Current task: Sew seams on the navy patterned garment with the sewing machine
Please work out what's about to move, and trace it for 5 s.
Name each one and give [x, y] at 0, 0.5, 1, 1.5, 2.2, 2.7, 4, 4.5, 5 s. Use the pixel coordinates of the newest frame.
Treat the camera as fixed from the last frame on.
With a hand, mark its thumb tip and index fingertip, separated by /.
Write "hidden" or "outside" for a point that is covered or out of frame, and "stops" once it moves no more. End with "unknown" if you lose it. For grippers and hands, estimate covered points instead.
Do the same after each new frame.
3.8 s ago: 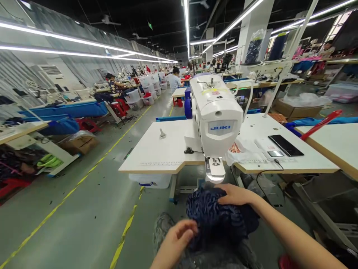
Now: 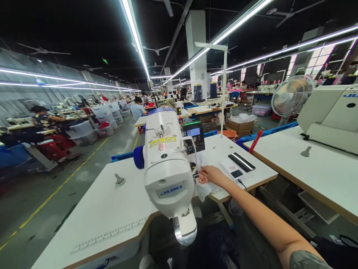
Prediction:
right hand: [201, 173]/[203, 172] [199, 177]/[199, 176] [200, 175]/[201, 174] [203, 176]/[200, 178] [201, 206]/[201, 205] [204, 212]/[204, 211] [205, 213]/[207, 213] [202, 211]/[201, 209] [203, 210]/[202, 211]

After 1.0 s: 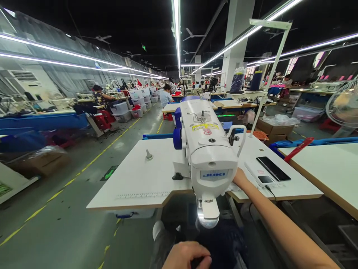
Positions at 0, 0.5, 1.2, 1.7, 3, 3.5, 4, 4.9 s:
right hand: [223, 168]/[224, 168] [229, 170]/[225, 171] [226, 197]/[225, 196] [228, 203]/[227, 203] [229, 205]/[229, 206] [226, 202]/[224, 200] [228, 201]/[225, 202] [217, 203]/[210, 202]

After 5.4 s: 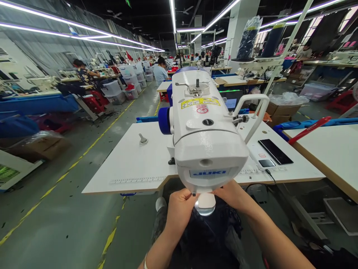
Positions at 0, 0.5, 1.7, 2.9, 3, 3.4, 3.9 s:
left hand: [199, 192]/[187, 204] [201, 191]/[191, 203] [194, 189]/[195, 196] [194, 187]/[194, 195] [194, 187]/[194, 196] [194, 187]/[193, 197] [194, 186]/[198, 188]

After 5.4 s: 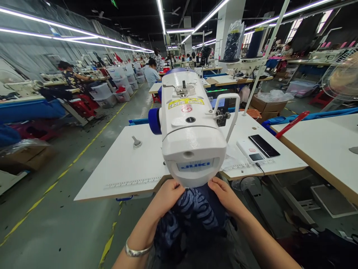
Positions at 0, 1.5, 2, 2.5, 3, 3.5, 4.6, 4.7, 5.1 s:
navy patterned garment: [191, 211] [190, 213] [189, 213] [188, 213] [189, 212] [189, 213] [188, 214] [188, 215] [184, 217]
left hand: [186, 186]/[189, 194] [187, 185]/[188, 193] [187, 185]/[187, 194] [187, 184]/[188, 194] [187, 184]/[188, 194] [187, 184]/[189, 193] [186, 184]/[183, 197] [185, 184]/[180, 197] [183, 185]/[173, 196]
right hand: [208, 182]/[211, 190] [207, 183]/[206, 190] [208, 183]/[206, 190] [207, 182]/[206, 190] [207, 182]/[205, 189] [207, 182]/[205, 189] [207, 182]/[208, 191] [207, 182]/[208, 191] [205, 185]/[202, 187]

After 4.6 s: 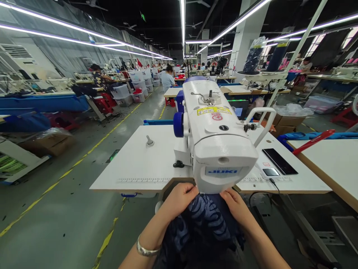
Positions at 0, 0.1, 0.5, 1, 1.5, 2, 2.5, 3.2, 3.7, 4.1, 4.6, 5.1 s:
bundle of navy patterned garments: hidden hidden hidden hidden hidden [215, 233] [223, 235] hidden hidden [236, 226] [232, 229] [232, 229]
navy patterned garment: [202, 218] [201, 220] [194, 225] [188, 231] [177, 232] [168, 237] [153, 242] stops
navy patterned garment: hidden hidden hidden hidden hidden hidden hidden [214, 234] [208, 239] [193, 246] [213, 231] [207, 231]
left hand: [199, 188]/[195, 201] [198, 188]/[192, 200] [195, 189]/[185, 198] [186, 217]/[177, 225] [161, 227]/[144, 239] [158, 243]/[151, 232] [185, 222]/[185, 212] [201, 200]/[190, 211] [205, 204]/[191, 212] [191, 249]/[180, 256] [211, 208]/[212, 212] [206, 201]/[199, 203]
right hand: [220, 190]/[219, 199] [220, 190]/[220, 199] [217, 192]/[213, 194] [218, 194]/[216, 195] [220, 226]/[230, 238] [230, 214]/[228, 207] [227, 236]/[232, 238] [242, 210]/[252, 221] [231, 228]/[235, 240] [243, 249]/[243, 244] [227, 158]/[227, 158] [228, 160]/[227, 158]

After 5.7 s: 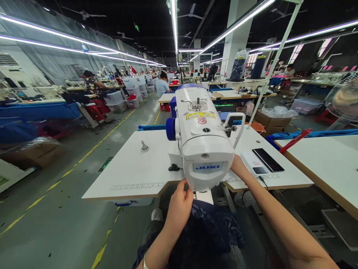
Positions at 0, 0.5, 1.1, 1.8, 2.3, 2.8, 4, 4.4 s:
navy patterned garment: [201, 228] [202, 228] [202, 228] [202, 228] [202, 228] [206, 243] [195, 219] [196, 219]
left hand: [192, 190]/[191, 190] [199, 194]/[195, 197] [200, 194]/[194, 200] [200, 194]/[190, 204] [200, 193]/[189, 203] [203, 204]/[196, 214] [194, 192]/[201, 191] [195, 192]/[198, 196]
right hand: [225, 157]/[220, 158] [212, 193]/[211, 190] [219, 191]/[213, 191] [211, 195]/[203, 194] [203, 187]/[203, 181] [214, 225]/[214, 234] [214, 190]/[214, 198] [214, 189]/[213, 197]

